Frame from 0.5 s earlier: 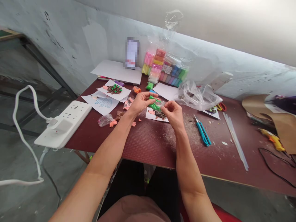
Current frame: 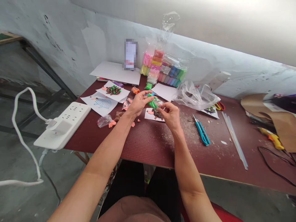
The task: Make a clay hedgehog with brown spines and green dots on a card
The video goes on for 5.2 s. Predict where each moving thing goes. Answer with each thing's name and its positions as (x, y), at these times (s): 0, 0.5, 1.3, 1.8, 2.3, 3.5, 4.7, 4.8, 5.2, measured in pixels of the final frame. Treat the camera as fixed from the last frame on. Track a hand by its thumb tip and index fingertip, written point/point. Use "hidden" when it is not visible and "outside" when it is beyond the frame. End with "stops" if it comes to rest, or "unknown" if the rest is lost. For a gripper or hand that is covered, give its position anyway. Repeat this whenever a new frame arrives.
green clay in clear plastic wrapper: (154, 102) (153, 100) (151, 100) (147, 96) (146, 98) hidden (147, 110) stops
left hand: (158, 97)/(154, 95) (161, 107)/(157, 104) (158, 107)/(155, 102) (153, 101)/(151, 97) (155, 93)/(149, 96) (143, 105)/(146, 104) (146, 114)/(150, 106) stops
right hand: (156, 107)/(157, 109) (159, 106)/(159, 110) (157, 107)/(156, 109) (166, 99)/(164, 104) (164, 103)/(164, 105) (165, 112)/(162, 110) (162, 114)/(159, 115) stops

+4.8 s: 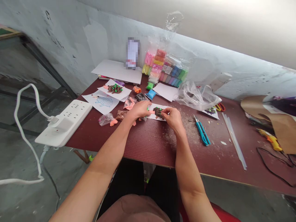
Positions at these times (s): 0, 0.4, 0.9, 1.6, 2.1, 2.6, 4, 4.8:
green clay in clear plastic wrapper: (148, 109) (149, 109) (148, 109) (148, 109) (148, 109) (147, 104) (155, 102) (156, 105)
left hand: (147, 114)/(151, 105) (147, 114)/(152, 106) (147, 114)/(152, 106) (147, 114)/(151, 106) (147, 114)/(151, 106) (153, 109)/(153, 105) (161, 99)/(157, 100) (159, 105)/(160, 101)
right hand: (162, 114)/(160, 115) (162, 114)/(159, 115) (162, 114)/(159, 115) (162, 114)/(159, 115) (163, 113)/(159, 113) (167, 110)/(164, 111) (160, 107)/(158, 105) (157, 108)/(156, 109)

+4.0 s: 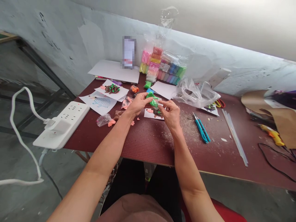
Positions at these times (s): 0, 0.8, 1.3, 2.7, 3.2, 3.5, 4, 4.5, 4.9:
green clay in clear plastic wrapper: (153, 101) (154, 104) (154, 102) (149, 97) (146, 103) hidden hidden hidden (146, 109)
left hand: (158, 97)/(155, 98) (157, 104)/(158, 100) (157, 102)/(157, 97) (157, 96)/(153, 97) (149, 97)/(152, 99) (145, 103)/(148, 103) (145, 108)/(149, 104) (150, 112)/(150, 103) (145, 113)/(150, 105)
right hand: (158, 105)/(156, 103) (156, 107)/(154, 107) (158, 105)/(157, 107) (166, 102)/(166, 103) (167, 102)/(165, 102) (165, 104)/(165, 104) (166, 106)/(165, 105) (164, 107)/(163, 107) (163, 107)/(162, 107)

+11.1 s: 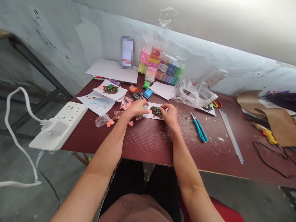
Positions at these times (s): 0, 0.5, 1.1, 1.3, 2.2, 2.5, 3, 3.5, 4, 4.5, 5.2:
green clay in clear plastic wrapper: (144, 107) (144, 107) (146, 105) (151, 106) (151, 102) (152, 102) (151, 103) (151, 103) (151, 103) (148, 101) (144, 103)
left hand: (148, 112)/(148, 106) (148, 112)/(148, 106) (152, 103)/(154, 99) (157, 103)/(154, 104) (155, 99)/(156, 98) (157, 100)/(156, 100) (154, 102)/(155, 98) (153, 100)/(155, 97) (154, 105)/(157, 97) (149, 103)/(155, 97) (156, 98)/(150, 104)
right hand: (161, 108)/(159, 109) (162, 107)/(160, 108) (149, 107)/(150, 111) (156, 103)/(156, 108) (157, 104)/(154, 105) (158, 103)/(155, 102) (152, 106)/(152, 106) (154, 106)/(152, 109) (154, 108)/(153, 110) (167, 98)/(166, 101) (165, 103)/(165, 103)

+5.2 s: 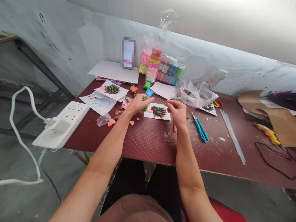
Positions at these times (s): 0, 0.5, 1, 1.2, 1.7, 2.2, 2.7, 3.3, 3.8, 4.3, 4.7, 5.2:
green clay in clear plastic wrapper: (145, 103) (146, 105) (148, 108) (147, 109) (147, 109) (148, 109) (148, 109) (148, 109) (148, 109) (147, 109) (150, 103) (151, 105)
left hand: (157, 98)/(150, 104) (147, 109)/(148, 108) (150, 115)/(151, 104) (149, 115)/(150, 104) (149, 114)/(149, 104) (148, 114)/(150, 105) (149, 114)/(149, 105) (149, 114)/(150, 105) (149, 114)/(150, 106) (149, 114)/(150, 105) (151, 102)/(154, 98) (153, 104)/(153, 103)
right hand: (165, 102)/(165, 103) (168, 106)/(166, 105) (167, 111)/(164, 109) (166, 110)/(164, 111) (166, 109)/(164, 111) (165, 109)/(164, 110) (164, 110)/(163, 110) (163, 109)/(161, 110) (163, 110)/(161, 111) (163, 111)/(161, 110) (161, 105)/(160, 108) (155, 106)/(155, 107)

